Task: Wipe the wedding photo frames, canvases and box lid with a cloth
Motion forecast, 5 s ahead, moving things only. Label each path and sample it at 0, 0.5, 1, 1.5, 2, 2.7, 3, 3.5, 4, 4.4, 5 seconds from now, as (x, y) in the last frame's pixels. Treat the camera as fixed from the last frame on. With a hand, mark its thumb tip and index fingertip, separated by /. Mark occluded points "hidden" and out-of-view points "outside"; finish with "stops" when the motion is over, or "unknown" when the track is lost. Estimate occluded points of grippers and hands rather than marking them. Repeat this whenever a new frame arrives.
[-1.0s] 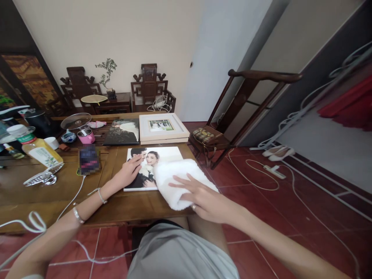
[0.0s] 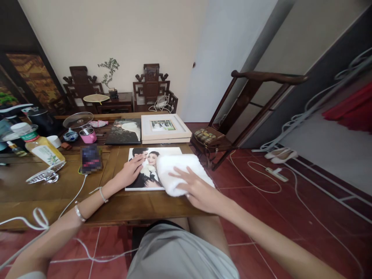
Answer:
white fluffy cloth: (182, 173) (174, 160) (171, 158) (176, 174) (164, 149) (169, 168) (165, 150) (176, 179) (165, 156) (174, 180) (184, 166)
left hand: (143, 165)/(147, 159) (143, 166)/(147, 159) (143, 166)/(148, 159) (143, 166)/(148, 158) (143, 166)/(147, 159) (140, 167)/(145, 157) (140, 167)/(144, 157) (141, 167)/(145, 157) (138, 157)/(140, 151) (139, 161)/(141, 155) (142, 166)/(144, 157)
right hand: (193, 194)/(174, 192) (179, 177)/(163, 174) (176, 174)/(161, 172) (186, 195)/(167, 193) (163, 161)/(152, 157) (173, 188)/(157, 183) (163, 163)/(153, 158) (184, 201)/(165, 197) (158, 170)/(148, 165) (183, 205)/(164, 202) (185, 181)/(168, 175)

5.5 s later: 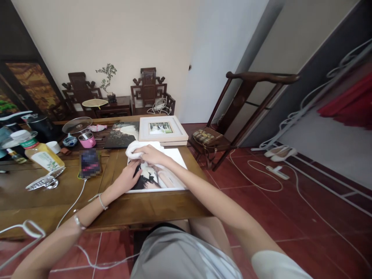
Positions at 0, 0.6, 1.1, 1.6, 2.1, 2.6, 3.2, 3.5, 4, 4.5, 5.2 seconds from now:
white fluffy cloth: (144, 150) (180, 151) (192, 174) (192, 161) (192, 166) (187, 168) (186, 172) (185, 176) (179, 154) (179, 178) (179, 167)
right hand: (145, 157)/(132, 156) (184, 157)/(172, 155) (202, 196)/(183, 191) (198, 177)/(183, 172) (200, 184)/(185, 180) (197, 184)/(180, 180) (196, 192)/(178, 188) (196, 198)/(175, 194) (182, 168)/(169, 164) (189, 200)/(169, 196) (183, 186)/(168, 182)

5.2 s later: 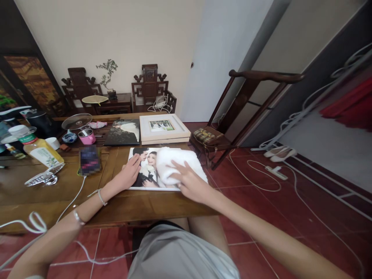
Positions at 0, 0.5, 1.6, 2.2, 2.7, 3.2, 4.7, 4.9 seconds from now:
white fluffy cloth: (179, 166) (171, 161) (169, 167) (166, 157) (165, 171) (159, 152) (172, 149) (185, 150)
right hand: (182, 185)/(167, 181) (173, 178)/(159, 174) (175, 184)/(160, 182) (166, 175)/(154, 171) (169, 191)/(154, 187) (156, 166)/(146, 161) (172, 156)/(160, 154) (190, 162)/(177, 160)

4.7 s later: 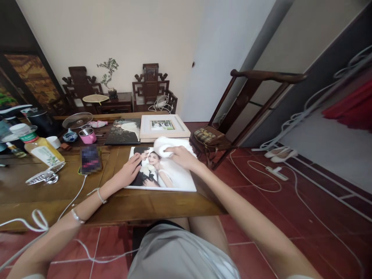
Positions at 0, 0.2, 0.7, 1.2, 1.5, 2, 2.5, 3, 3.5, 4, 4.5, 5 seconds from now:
white fluffy cloth: (173, 148) (186, 150) (189, 170) (185, 169) (169, 163) (152, 164) (211, 128) (201, 171) (190, 161) (183, 164) stops
white wedding photo panel with yellow stand: (161, 167) (161, 167) (161, 167) (161, 167) (161, 167) (161, 167) (169, 139) (167, 151) (160, 166) (159, 167) stops
left hand: (141, 166)/(144, 157) (141, 166)/(144, 158) (141, 166)/(144, 157) (141, 166)/(144, 157) (141, 164)/(142, 153) (121, 144)/(121, 140) (136, 154)/(137, 152) (132, 151)/(134, 150) (133, 154)/(135, 155) (134, 155)/(134, 157) (140, 168)/(133, 163) (138, 169)/(134, 163)
right hand: (173, 155)/(161, 154) (191, 162)/(178, 160) (199, 187)/(183, 185) (189, 188)/(172, 183) (167, 180)/(155, 175) (145, 188)/(135, 181) (181, 147)/(185, 148) (200, 153)/(203, 148) (201, 173)/(187, 176) (192, 178)/(174, 178) (190, 180)/(173, 177) (190, 180)/(172, 178)

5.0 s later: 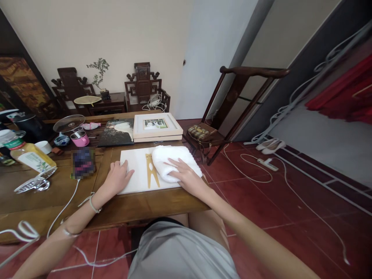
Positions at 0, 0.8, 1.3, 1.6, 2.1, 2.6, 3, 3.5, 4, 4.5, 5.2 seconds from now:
white fluffy cloth: (174, 164) (169, 150) (181, 178) (170, 152) (180, 173) (169, 149) (175, 166) (173, 162) (173, 167) (169, 164) (167, 182)
left hand: (132, 170)/(128, 164) (136, 171)/(136, 160) stops
right hand: (183, 178)/(166, 177) (175, 163)/(159, 160) (200, 197)/(175, 197) (178, 165)/(162, 163) (195, 190)/(173, 190) (176, 164)/(161, 161) (185, 183)/(166, 182) (181, 179)/(161, 174) (179, 186)/(161, 183) (173, 180)/(156, 176) (169, 205)/(151, 201)

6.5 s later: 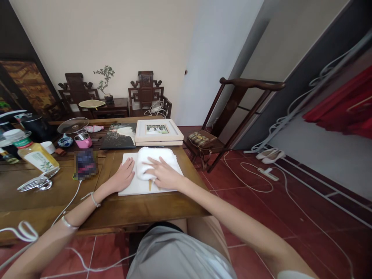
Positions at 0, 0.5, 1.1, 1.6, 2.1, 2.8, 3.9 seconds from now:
white fluffy cloth: (157, 163) (145, 183) (179, 165) (169, 165) (173, 166) (180, 166) (181, 176)
left hand: (135, 171)/(135, 161) (130, 159)/(133, 157) (135, 171)/(136, 162) stops
right hand: (156, 179)/(143, 176) (148, 202)/(139, 202) (184, 182)/(170, 181) (166, 169)/(156, 165) unknown

